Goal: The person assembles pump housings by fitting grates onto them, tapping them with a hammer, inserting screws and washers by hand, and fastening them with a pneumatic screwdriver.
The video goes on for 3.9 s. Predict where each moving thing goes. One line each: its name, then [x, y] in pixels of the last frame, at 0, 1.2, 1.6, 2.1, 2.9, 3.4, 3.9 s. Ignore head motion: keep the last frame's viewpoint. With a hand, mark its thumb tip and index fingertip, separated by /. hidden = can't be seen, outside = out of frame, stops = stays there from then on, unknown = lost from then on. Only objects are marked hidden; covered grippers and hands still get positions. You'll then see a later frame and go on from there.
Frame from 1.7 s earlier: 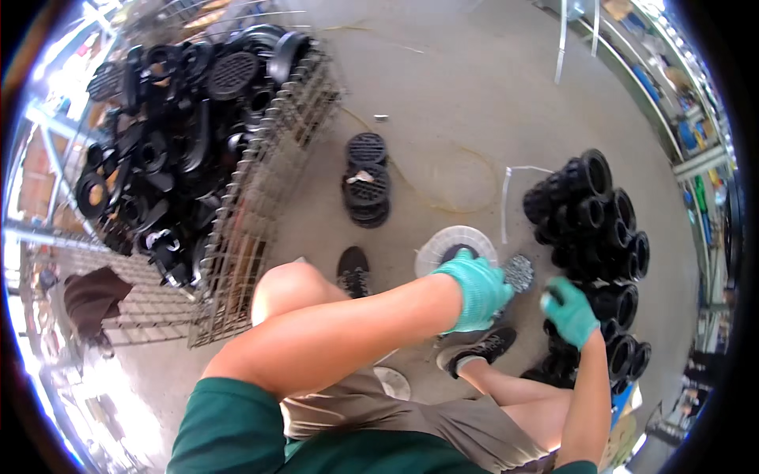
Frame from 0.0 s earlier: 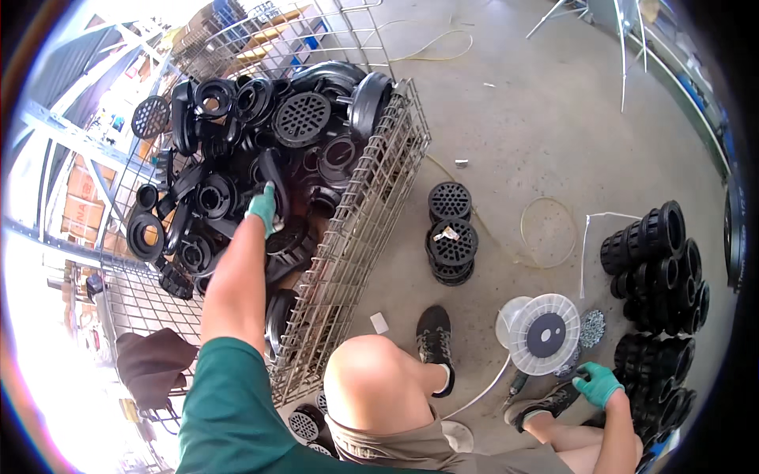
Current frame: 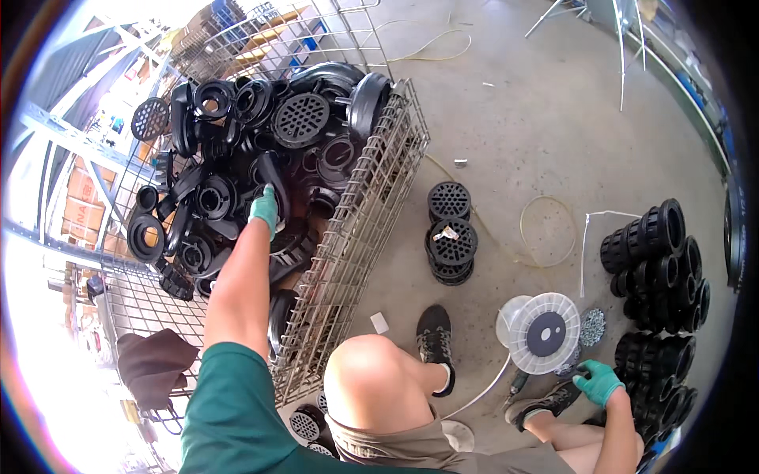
black pump housing with spout: [274, 179] [555, 352] [543, 341] [549, 349] stops
black cylindrical strainer grate: hidden hidden hidden hidden [341, 390] [342, 386] [330, 401]
flat dark perforated disc: hidden hidden hidden hidden [338, 395] [337, 391] [324, 405]
left hand: [271, 182]/[276, 200] [530, 354]/[530, 337] [521, 338]/[528, 330] [521, 310]/[532, 264] [349, 446]/[342, 439] [353, 390]/[317, 383] [343, 408]/[308, 394]
right hand: [577, 381]/[583, 368] [646, 345]/[654, 322] [646, 350]/[652, 326] [623, 348]/[632, 332] [583, 359]/[583, 356] [582, 381]/[585, 372] [586, 386]/[587, 376]

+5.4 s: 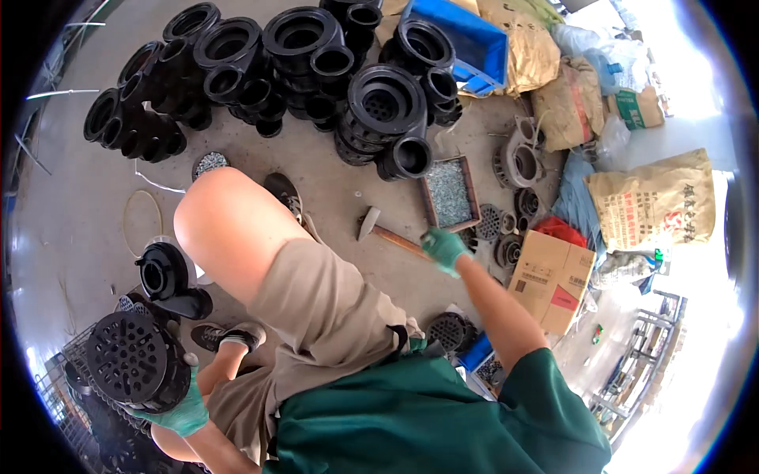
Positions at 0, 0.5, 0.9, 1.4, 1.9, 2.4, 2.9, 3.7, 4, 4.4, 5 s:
black cylindrical strainer grate: [146, 365] [133, 327] [130, 299] [137, 291] [141, 290] [141, 288] [148, 292] [148, 288] [144, 276] [147, 273] [151, 277]
flat dark perforated disc: [128, 355] [134, 348] [132, 301] [145, 282] [150, 276] [154, 275] [162, 277] [165, 273] [157, 260] [155, 251] [162, 260]
wooden-handled hammer: [397, 239] [416, 222] [441, 199] [143, 290] [132, 283] [142, 285] [144, 264] [144, 271] [177, 284] [178, 286] [186, 279]
left hand: [171, 370]/[124, 345] [155, 342]/[98, 328] [144, 316]/[93, 291] [150, 309]/[109, 284] [152, 310]/[115, 281] [156, 315]/[111, 279] [158, 315]/[111, 276] [163, 314]/[119, 274] [151, 298]/[113, 270] [149, 286]/[115, 264] [161, 306]/[114, 267]
right hand: [425, 243]/[425, 238] [404, 239]/[409, 233] [434, 218]/[443, 231] [148, 304]/[159, 288] [149, 312]/[150, 290] [149, 298]/[149, 281] [150, 284]/[154, 268] [150, 293]/[156, 277] [171, 299]/[182, 284] [179, 301]/[181, 285] [184, 295]/[190, 284]

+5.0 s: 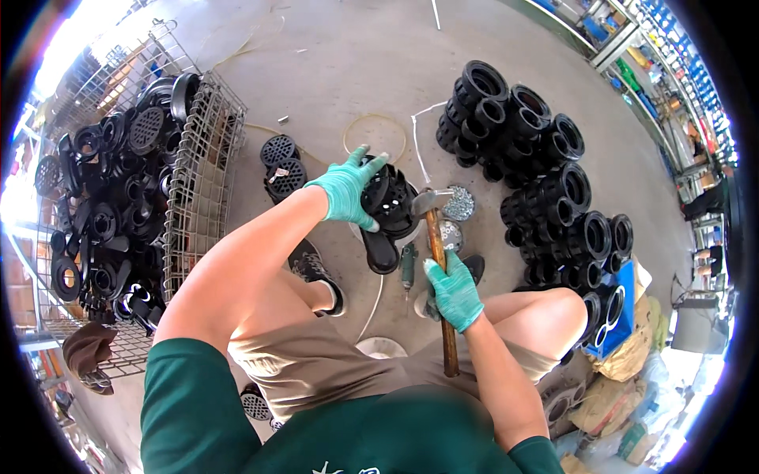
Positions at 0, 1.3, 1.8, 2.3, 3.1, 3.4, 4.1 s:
black cylindrical strainer grate: [389, 198] [363, 160] [317, 116] [339, 159] [413, 201] [401, 201] [396, 195]
flat dark perforated disc: [372, 187] hidden [329, 167] stops
wooden-handled hammer: [439, 256] [487, 211] [630, 322] [477, 377] hidden hidden hidden
left hand: [374, 223]/[381, 149] [369, 193]/[366, 126] [329, 117]/[304, 89] [340, 169]/[331, 121] [400, 232]/[424, 168] [389, 228]/[399, 160] [379, 229]/[368, 174]
right hand: [426, 260]/[429, 257] [472, 228]/[474, 223] [615, 333]/[619, 321] [470, 387]/[475, 387] [527, 239]/[524, 226] [431, 219]/[438, 206] [420, 193]/[419, 185]

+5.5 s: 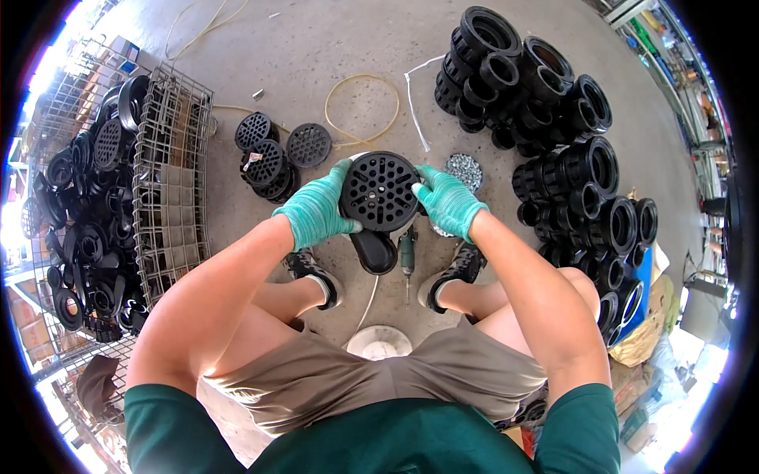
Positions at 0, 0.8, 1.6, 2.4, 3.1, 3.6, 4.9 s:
left hand: [357, 231]/[349, 161] [355, 230]/[348, 161] [356, 229]/[349, 162] [355, 218]/[350, 147] [329, 210]/[335, 155] [340, 220]/[344, 157] [393, 182]/[418, 194]
right hand: [414, 186]/[416, 171] [415, 185]/[416, 170] [415, 184]/[415, 169] [432, 179]/[435, 167] [464, 193]/[470, 175] [472, 181]/[470, 176] [420, 212]/[408, 189]

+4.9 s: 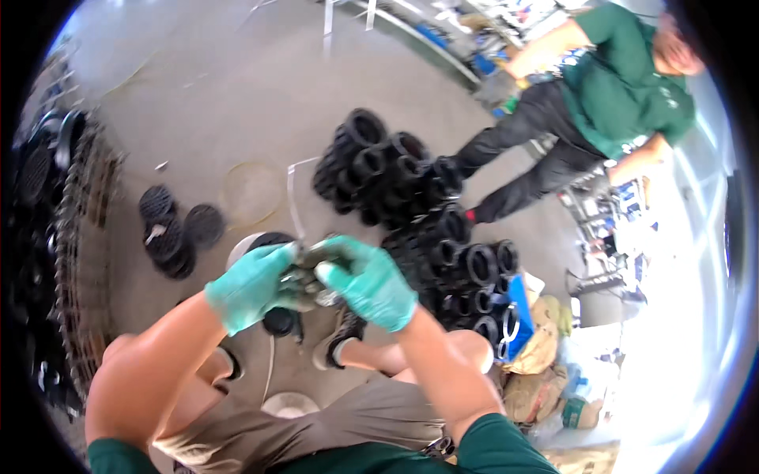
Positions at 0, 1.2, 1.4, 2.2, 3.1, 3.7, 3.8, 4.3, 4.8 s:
small silver screw: hidden hidden hidden [236, 217] [245, 210] [270, 214] [274, 212] [273, 213] [292, 242]
small metal washer: hidden hidden hidden hidden [337, 295] [351, 285] [356, 283] [368, 284] [357, 265]
left hand: [303, 248]/[318, 258] [305, 300]/[302, 290] [298, 280]/[299, 278] [241, 217]/[239, 219] [249, 210]/[248, 217] [270, 215]/[274, 222] [273, 217]/[277, 221] [271, 221]/[276, 221] [292, 243]/[300, 250]
right hand: [324, 267]/[314, 253] [307, 272]/[306, 294] [331, 260]/[320, 277] [336, 289]/[335, 283] [334, 297]/[340, 292] [354, 283]/[352, 283] [360, 281]/[358, 280] [370, 282]/[366, 282] [366, 261]/[350, 255]

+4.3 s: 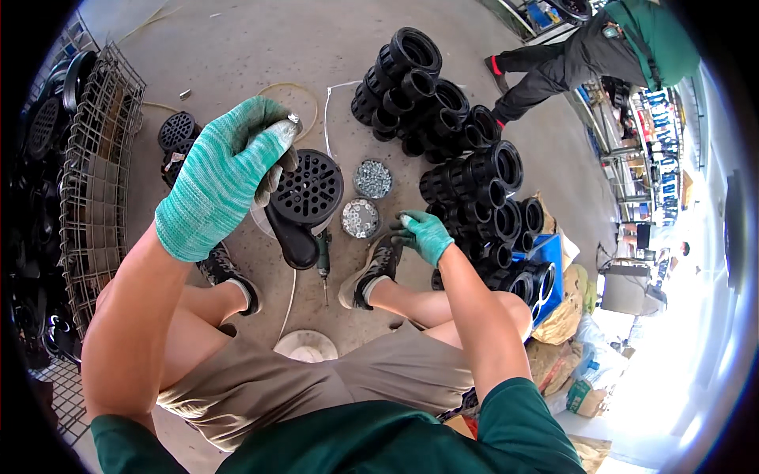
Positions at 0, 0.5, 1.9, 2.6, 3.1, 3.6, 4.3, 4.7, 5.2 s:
green pneumatic screwdriver: [323, 255] [323, 255] [323, 255] [323, 255] [323, 255] [323, 255] [323, 255] [335, 268] [440, 87]
yellow air hose: [286, 109] [286, 109] [286, 109] [286, 109] [286, 109] [286, 109] [286, 109] [286, 109] [314, 83]
small silver screw: [293, 118] [315, 156] [352, 176] [355, 180] [347, 178] [350, 190] [280, 150] [262, 135] [291, 165]
small metal washer: [400, 218] [394, 190] [353, 177] [350, 180] [345, 177] [349, 190] [279, 150] [261, 135] [289, 165]
left hand: [289, 127]/[297, 129] [315, 156]/[325, 167] [354, 179]/[349, 187] [345, 165]/[346, 177] [339, 166]/[341, 179] [347, 183]/[343, 188] [273, 146]/[276, 155] [252, 128]/[256, 141] [284, 166]/[285, 166]
right hand: [403, 216]/[397, 215] [406, 185]/[386, 178] [364, 178]/[353, 168] [368, 187]/[356, 168] [360, 189]/[358, 168] [354, 200]/[356, 179] [324, 264]/[336, 254] [325, 251]/[336, 246] [432, 119]/[414, 100]

